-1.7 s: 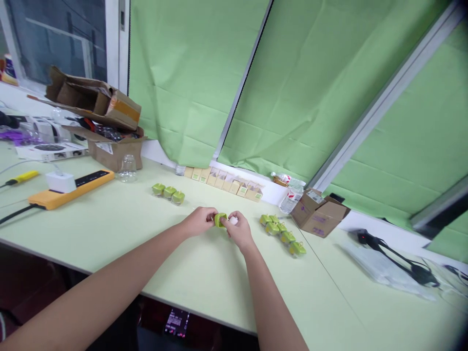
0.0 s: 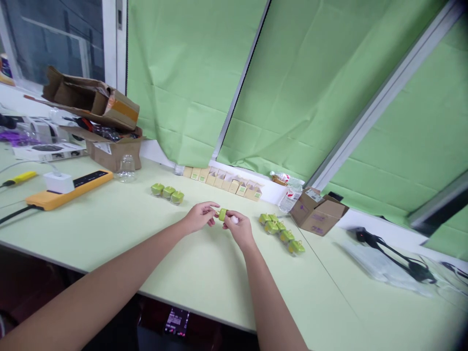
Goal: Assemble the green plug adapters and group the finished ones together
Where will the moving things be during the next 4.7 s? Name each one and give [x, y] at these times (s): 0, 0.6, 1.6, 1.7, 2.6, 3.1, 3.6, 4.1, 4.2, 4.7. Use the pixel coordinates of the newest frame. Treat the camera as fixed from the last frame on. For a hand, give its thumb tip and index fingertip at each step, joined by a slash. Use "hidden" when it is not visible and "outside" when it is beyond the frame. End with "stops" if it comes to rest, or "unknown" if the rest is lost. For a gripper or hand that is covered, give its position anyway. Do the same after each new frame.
green plug adapter body: [222, 214] [219, 217] [216, 221] [216, 221] [215, 211] [213, 210] [217, 216] stops
small white insert: [235, 219] [232, 221] [228, 222] [228, 222] [224, 225] [222, 226] stops
left hand: [218, 213]/[220, 208] [220, 216]/[219, 216] [218, 230]/[225, 219] [217, 230]/[225, 218] [217, 220]/[220, 207] [215, 219]/[218, 206] [215, 222]/[225, 212] [214, 221]/[220, 209] [215, 221]/[221, 210] [215, 224]/[224, 214]
right hand: [224, 215]/[223, 214] [222, 217]/[221, 218] [222, 223]/[220, 224] [222, 223]/[220, 224] unknown

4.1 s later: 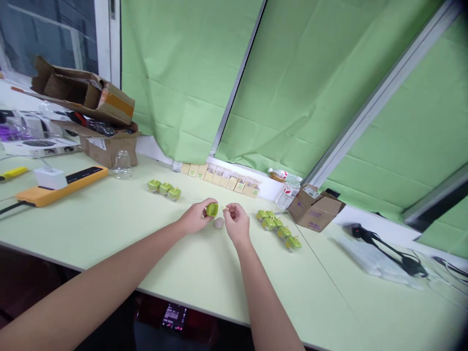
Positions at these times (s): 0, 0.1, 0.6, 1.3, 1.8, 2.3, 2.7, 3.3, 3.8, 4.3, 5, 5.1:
left hand: [211, 217]/[218, 206] [212, 217]/[218, 207] [212, 220]/[222, 210] [214, 215]/[220, 205] [216, 211]/[217, 211] [215, 212]/[215, 212] [216, 212]/[215, 213] [212, 208]/[212, 209] [213, 209]/[213, 209] [213, 211]/[214, 212] [215, 206]/[214, 208] [212, 203]/[211, 206]
right hand: [226, 209]/[226, 209] [225, 209]/[226, 207] [218, 215]/[215, 215] [221, 212]/[217, 211] [220, 213]/[218, 208] [219, 214]/[216, 211] [218, 215]/[214, 214] [219, 214]/[216, 210] [220, 214]/[219, 207] [223, 213]/[222, 219] [222, 210]/[222, 214] [221, 213]/[222, 213]

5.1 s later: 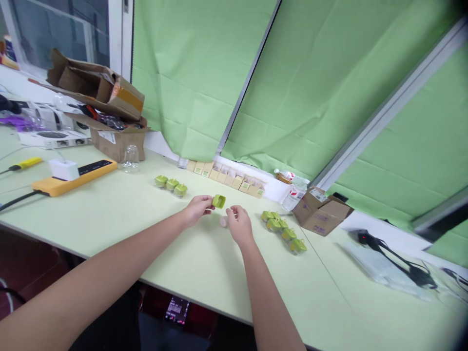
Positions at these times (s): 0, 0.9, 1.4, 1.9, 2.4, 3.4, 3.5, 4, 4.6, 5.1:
green plug adapter body: [219, 201] [217, 203] [218, 205] [218, 205] [217, 204] [217, 205] [216, 204] [219, 205] [218, 212] [218, 211]
small white insert: [224, 221] [229, 206] [225, 208] [224, 208] [222, 207] [222, 206] [222, 205] [223, 209] [220, 218] [220, 218]
right hand: [227, 212]/[227, 211] [230, 205]/[232, 203] [223, 208]/[228, 205] [223, 209]/[227, 205] [222, 208]/[225, 204] [220, 212]/[221, 203] [220, 212]/[221, 203] [219, 210]/[227, 202] [218, 218]/[219, 209] [223, 219]/[220, 212]

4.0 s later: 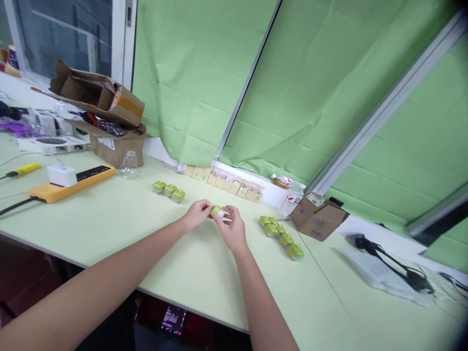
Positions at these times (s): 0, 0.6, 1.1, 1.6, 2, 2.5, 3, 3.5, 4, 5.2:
green plug adapter body: [216, 211] [215, 218] [214, 217] [224, 215] [223, 214] [216, 218] [215, 220] [214, 221] [196, 204] [187, 198]
small white insert: [220, 214] [217, 223] [217, 224] [225, 221] hidden hidden hidden hidden hidden hidden
clear plastic cover: hidden hidden hidden [200, 211] [214, 221] [215, 224] [209, 222] [210, 221] hidden [186, 203]
green plug adapter body: [295, 251] [295, 251] [295, 251] [295, 251] [295, 251] [295, 251] [295, 251] [295, 251] [295, 251] [219, 221]
clear plastic cover: [294, 256] [294, 256] [294, 256] [294, 256] [294, 256] [294, 256] [294, 256] [294, 256] [294, 256] [215, 226]
left hand: [216, 206]/[213, 211] [218, 212]/[215, 216] [217, 215]/[214, 217] [203, 203]/[205, 195] [214, 232]/[218, 212] [216, 235]/[218, 221] [216, 234]/[216, 223] [218, 229]/[218, 222] [200, 207]/[197, 203] [221, 237]/[222, 219]
right hand: [216, 216]/[224, 207] [215, 223]/[217, 214] [219, 225]/[217, 217] [226, 213]/[229, 215] [221, 215]/[226, 212] [214, 221]/[219, 216] [216, 222]/[216, 217] [218, 219]/[215, 219] [227, 218]/[226, 221] [225, 216]/[227, 220]

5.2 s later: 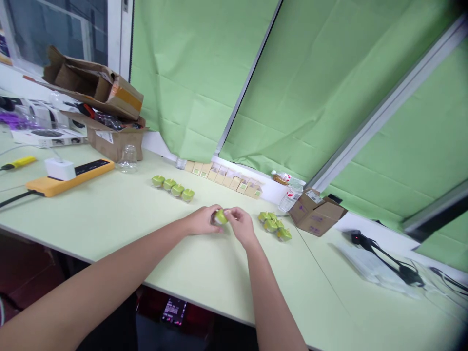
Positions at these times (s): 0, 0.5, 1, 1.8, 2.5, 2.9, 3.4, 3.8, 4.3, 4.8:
green plug adapter body: [221, 216] [230, 212] [224, 214] [221, 211] [228, 213] [228, 214] [226, 217] [216, 203] [217, 215] [215, 219]
left hand: [222, 232]/[223, 214] [219, 218]/[230, 205] [218, 220]/[234, 212] [217, 218]/[227, 206] [218, 216]/[232, 208] [219, 212]/[230, 208] [223, 223]/[231, 212] [217, 211]/[218, 200] [216, 223]/[217, 213] [214, 226]/[216, 214]
right hand: [226, 212]/[228, 215] [229, 215]/[230, 210] [224, 215]/[222, 212] [235, 224]/[231, 219] [224, 214]/[227, 216] [223, 216]/[227, 217] [225, 217]/[227, 219] [235, 214]/[236, 217] [236, 214]/[237, 216] [243, 216]/[242, 213]

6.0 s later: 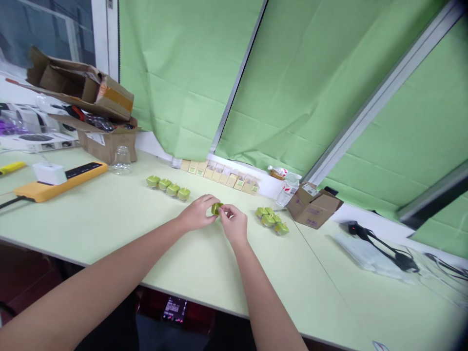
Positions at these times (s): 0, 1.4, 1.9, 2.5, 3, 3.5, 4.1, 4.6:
small white insert: hidden hidden hidden [225, 221] [225, 209] [220, 211] stops
right hand: [221, 209]/[219, 209] [221, 208]/[221, 206] [222, 208]/[221, 207] [224, 217]/[226, 217] [224, 210]/[227, 207] [218, 212]/[221, 208] [217, 212]/[220, 208] [216, 217]/[219, 208]

